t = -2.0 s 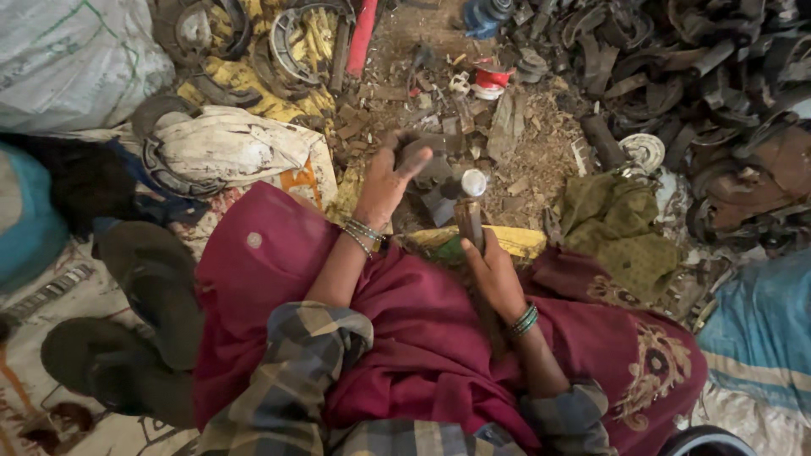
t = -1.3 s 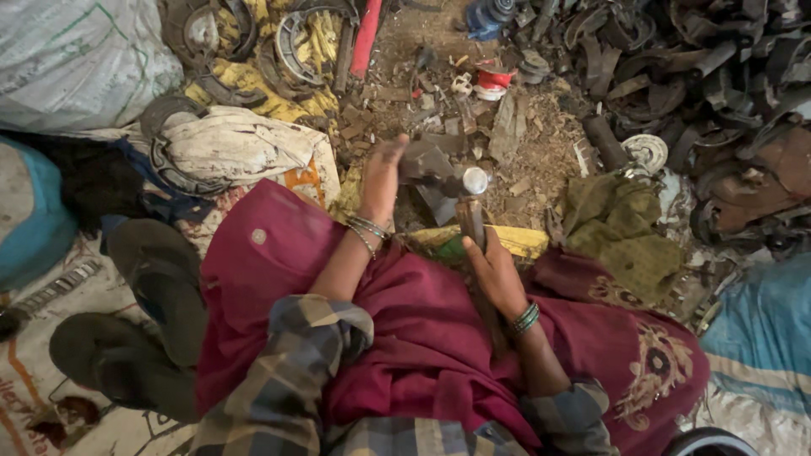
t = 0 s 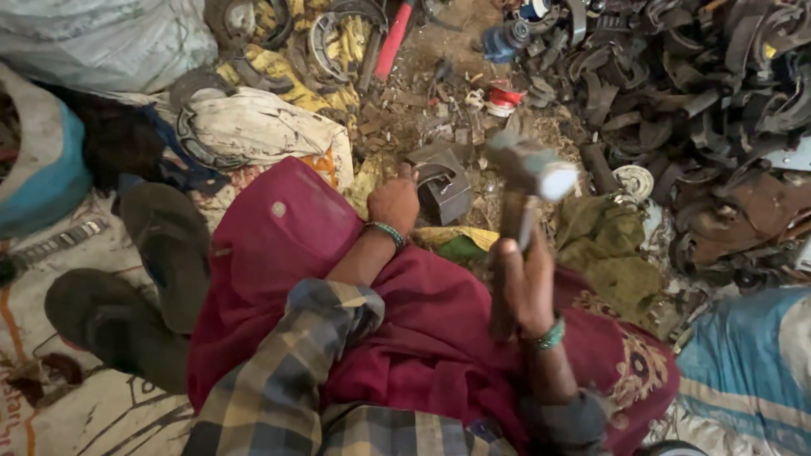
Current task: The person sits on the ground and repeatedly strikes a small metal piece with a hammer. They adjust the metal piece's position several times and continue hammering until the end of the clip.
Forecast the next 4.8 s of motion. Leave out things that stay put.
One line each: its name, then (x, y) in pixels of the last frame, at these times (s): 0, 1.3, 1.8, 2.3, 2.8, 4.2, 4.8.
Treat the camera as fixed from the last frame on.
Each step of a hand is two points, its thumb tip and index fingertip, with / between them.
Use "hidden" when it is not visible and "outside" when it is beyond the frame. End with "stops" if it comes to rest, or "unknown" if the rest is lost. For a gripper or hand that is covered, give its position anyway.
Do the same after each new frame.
wooden-handled hammer: (517, 218) (630, 227) (534, 228) (498, 248) (487, 231) (486, 244) (476, 226)
curved metal brake shoe piece: (431, 166) (437, 173) (434, 174) (437, 187) (431, 172) (426, 187) (420, 159)
left hand: (416, 177)/(404, 179) (420, 189)/(413, 181) (419, 194)/(411, 182) (421, 194)/(413, 189) (414, 196)/(408, 191) (425, 189)/(413, 194) (419, 191)/(409, 193)
right hand: (507, 243)/(508, 228) (570, 266)/(558, 248) (528, 260)/(528, 258) (497, 260)/(508, 243) (480, 243)/(490, 237) (493, 260)/(496, 252) (487, 240)/(492, 237)

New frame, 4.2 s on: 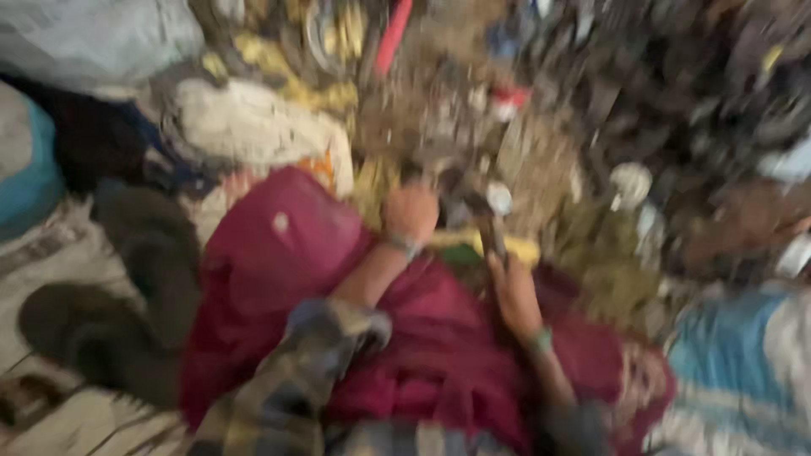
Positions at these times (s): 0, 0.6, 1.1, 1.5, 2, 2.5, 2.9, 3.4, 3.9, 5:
wooden-handled hammer: (492, 237) (483, 220) (506, 237) (504, 246) (504, 245) (507, 253) stops
curved metal brake shoe piece: (431, 180) (424, 150) (439, 152) (439, 154) (432, 156) (480, 237) (457, 248) (437, 228) (432, 227) (465, 192)
red-handled pliers: hidden hidden (557, 241) (557, 241) (557, 241) (557, 241) (557, 241) (557, 241) (558, 252) (523, 291)
left hand: (429, 182)/(417, 187) (424, 184)/(412, 186) (449, 178)/(424, 143) (449, 211)/(425, 141) (401, 145)/(398, 151) (465, 208)/(457, 214) (448, 200)/(446, 205) (429, 163)/(419, 187) (427, 170)/(416, 190) (450, 133)/(441, 152)
right hand: (499, 255)/(502, 247) (494, 237)/(499, 233) (508, 252)/(500, 263) (501, 258)/(493, 269) (495, 258)/(512, 257) (500, 256)/(500, 239) (496, 265)/(497, 246) (540, 261)/(552, 264) (550, 264)/(564, 262) (528, 272)/(518, 260)

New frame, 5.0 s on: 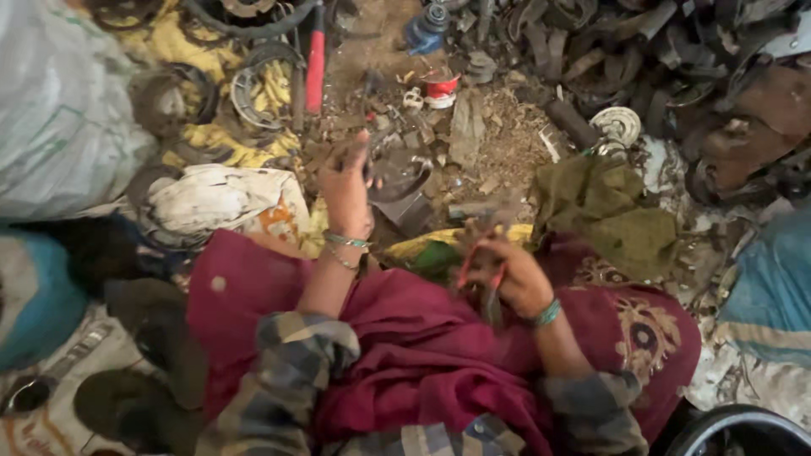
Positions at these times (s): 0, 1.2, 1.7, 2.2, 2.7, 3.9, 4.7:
curved metal brake shoe piece: (399, 190) (432, 191) (430, 186) (450, 170) (445, 180) (452, 189) (449, 185)
red-handled pliers: (482, 269) (460, 246) (457, 237) (483, 225) (475, 232) (464, 231) (478, 229)
left hand: (364, 141)/(365, 160) (435, 203)/(419, 204) (433, 199)/(419, 201) (416, 171)/(435, 170) (434, 183)/(439, 185) (440, 192)/(446, 198) (437, 187)/(447, 192)
right hand: (492, 248)/(482, 238) (448, 274)/(438, 261) (450, 278)/(436, 265) (463, 267)/(463, 251) (461, 259)/(466, 253) (470, 272)/(467, 238) (472, 269)/(467, 244)

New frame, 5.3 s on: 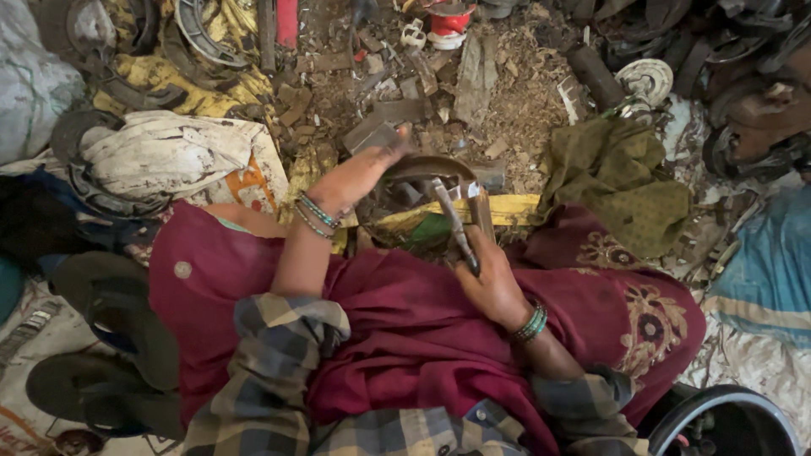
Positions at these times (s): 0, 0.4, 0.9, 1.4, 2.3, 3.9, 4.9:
wooden-handled hammer: (482, 215) (482, 215) (482, 215) (482, 215) (482, 215) (615, 217) (453, 222)
curved metal brake shoe piece: (431, 166) (433, 162) (435, 161) (402, 125) (403, 136) (395, 146) (404, 162)
red-handled pliers: (456, 225) (456, 225) (450, 230) (451, 232) (552, 187) (503, 236) (503, 236)
left hand: (400, 142)/(420, 175) (433, 175)/(434, 169) (438, 175)/(444, 169) (387, 129)/(376, 119) (394, 131)/(372, 125) (388, 142)/(361, 147) (385, 144)/(381, 149)
right hand: (460, 263)/(459, 243) (455, 270)/(457, 241) (451, 290)/(439, 260) (458, 271)/(431, 244) (533, 200)/(558, 182) (514, 274)/(528, 252) (446, 245)/(464, 239)

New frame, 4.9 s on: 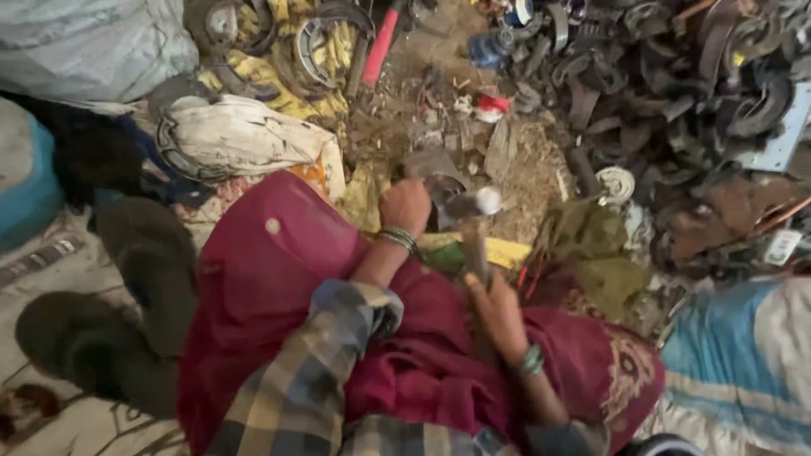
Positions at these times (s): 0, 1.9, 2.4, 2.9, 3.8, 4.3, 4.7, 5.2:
wooden-handled hammer: (474, 241) (469, 231) (707, 284) (649, 232) (684, 287) (496, 242) (500, 256) (501, 255)
curved metal brake shoe piece: (435, 185) (431, 170) (434, 164) (437, 159) (436, 169) (441, 155) (446, 169) (436, 178)
left hand: (423, 166)/(416, 170) (425, 171)/(411, 177) (420, 168)/(405, 169) (425, 159)/(406, 170) (418, 172)/(408, 183) (440, 160)/(416, 142) (451, 206)/(446, 154) (448, 153)/(411, 158)
right hand: (471, 257)/(483, 257) (484, 268)/(486, 258) (548, 264)/(543, 255) (581, 273)/(580, 272) (528, 264)/(531, 252) (498, 264)/(490, 279) stops

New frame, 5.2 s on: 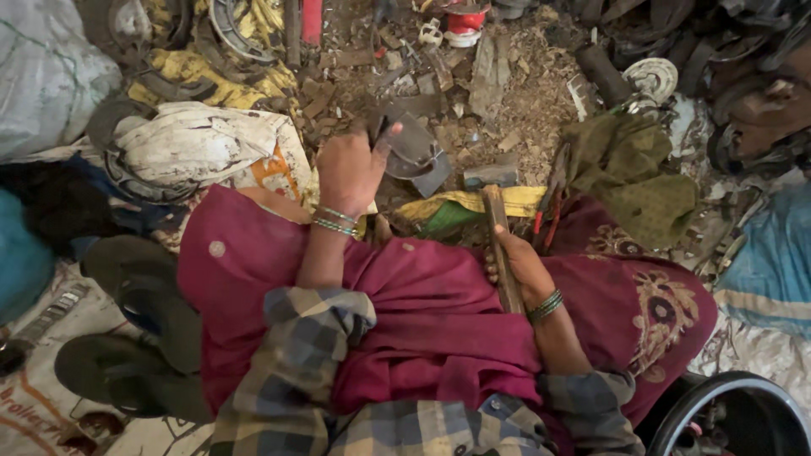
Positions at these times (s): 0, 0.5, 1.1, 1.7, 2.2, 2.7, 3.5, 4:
wooden-handled hammer: (497, 218) (488, 220) (517, 211) (559, 181) (480, 195) (445, 189) (483, 173) (473, 187)
curved metal brake shoe piece: (395, 157) (397, 137) (387, 155) (394, 156) (396, 160) (394, 164) (383, 164) (391, 166)
left hand: (399, 127)/(366, 138) (407, 129)/(379, 121) (389, 167)/(367, 151) (386, 173)/(381, 160) (402, 193)/(386, 171) (396, 194)/(380, 178) (396, 189)/(378, 172) (404, 180)/(381, 167)
right hand: (498, 227)/(491, 245) (480, 245)/(481, 246) (479, 263)/(509, 243) (501, 253)/(531, 237) (467, 250)/(486, 237) (447, 233)/(476, 212) (465, 223)/(483, 210) (462, 235)/(489, 217)

